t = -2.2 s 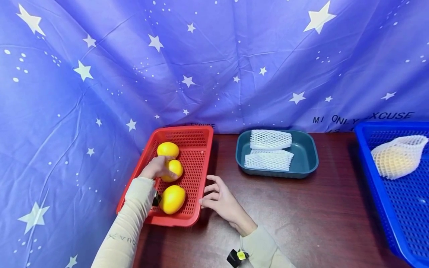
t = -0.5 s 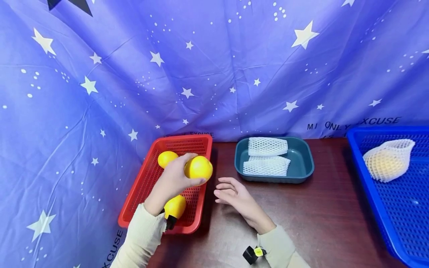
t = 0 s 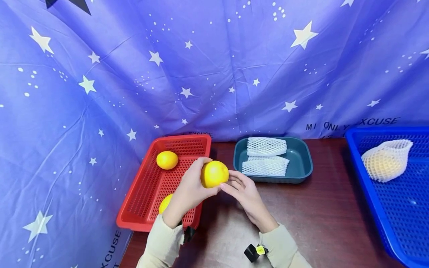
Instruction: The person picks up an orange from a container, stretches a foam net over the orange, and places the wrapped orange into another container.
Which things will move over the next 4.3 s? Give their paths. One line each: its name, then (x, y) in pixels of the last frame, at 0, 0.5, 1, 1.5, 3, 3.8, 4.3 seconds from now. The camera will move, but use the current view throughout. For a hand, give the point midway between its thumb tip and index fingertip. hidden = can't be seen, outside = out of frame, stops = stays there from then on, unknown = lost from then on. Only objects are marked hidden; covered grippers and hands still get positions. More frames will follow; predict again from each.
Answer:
orange: (215, 175) (225, 175) (239, 183) (254, 189) (264, 196) stops
left hand: (222, 175) (231, 175) (246, 183) (261, 190) (270, 197) stops
right hand: (229, 179) (239, 176) (253, 183) (267, 190) (279, 194) (279, 172) (272, 164)

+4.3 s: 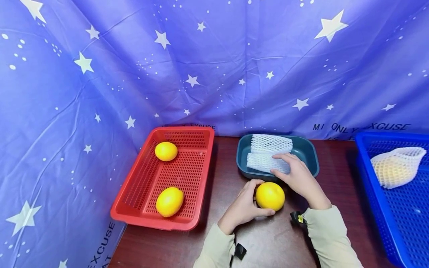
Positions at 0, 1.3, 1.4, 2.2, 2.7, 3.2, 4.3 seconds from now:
orange: (270, 197) (272, 196) (271, 196) (271, 203) (290, 199) (284, 208) (273, 207)
white foam net: (268, 162) (273, 158) (273, 158) (280, 161) (281, 162) (286, 160) (287, 159)
left hand: (276, 198) (276, 198) (276, 199) (276, 207) (286, 202) (292, 209) (284, 208)
right hand: (279, 164) (294, 164) (295, 164) (301, 171) (303, 171) (307, 170) (309, 170)

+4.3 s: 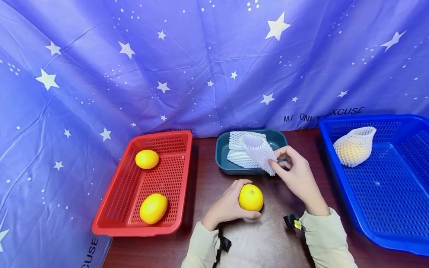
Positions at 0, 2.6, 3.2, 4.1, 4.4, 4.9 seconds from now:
white foam net: (259, 153) (254, 180) (251, 190) stops
left hand: (261, 198) (243, 176) (242, 185) (240, 190) stops

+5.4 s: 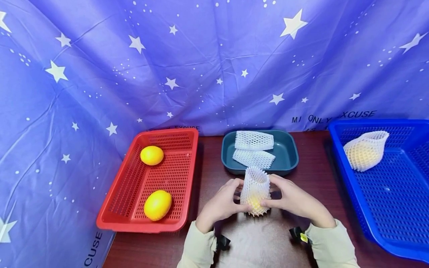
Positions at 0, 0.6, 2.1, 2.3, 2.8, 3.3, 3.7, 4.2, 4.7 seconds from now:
orange: (255, 201) (255, 199) (257, 185) (257, 181) (257, 177) (258, 175) (262, 172) (279, 167) (307, 162)
white foam net: (255, 191) (255, 195) (257, 181) (257, 177) (257, 174) (258, 172) (262, 169) (279, 164) (306, 159)
left hand: (256, 198) (255, 204) (256, 192) (255, 187) (254, 179) (257, 178) (261, 174) (278, 171) (302, 169)
right hand: (264, 193) (264, 199) (265, 189) (265, 185) (265, 176) (265, 170) (269, 166) (287, 161) (312, 157)

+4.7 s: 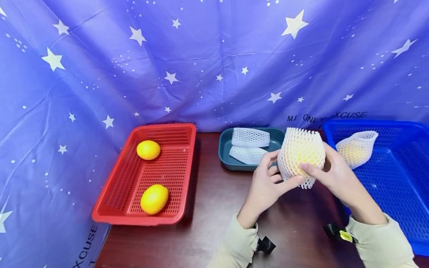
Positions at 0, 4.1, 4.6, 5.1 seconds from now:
orange: (304, 159) (389, 153) stops
white foam net: (302, 156) (392, 155) (389, 152) (389, 152)
left hand: (299, 165) (345, 194) (305, 181) (272, 177)
right hand: (308, 154) (397, 140) (349, 153) (308, 160)

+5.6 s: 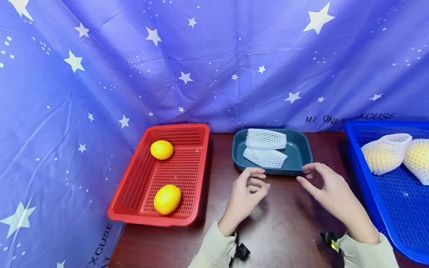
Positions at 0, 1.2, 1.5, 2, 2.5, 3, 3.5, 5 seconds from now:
orange: (168, 199) (168, 199) (168, 199) (168, 199) (169, 200) (170, 197) (168, 195) (184, 174)
left hand: (274, 179) (248, 184) (235, 180) (196, 175) (176, 189) (176, 196) (175, 195) (191, 173)
right hand: (307, 173) (262, 177) (249, 180) (222, 183) (205, 192) (202, 194) stops

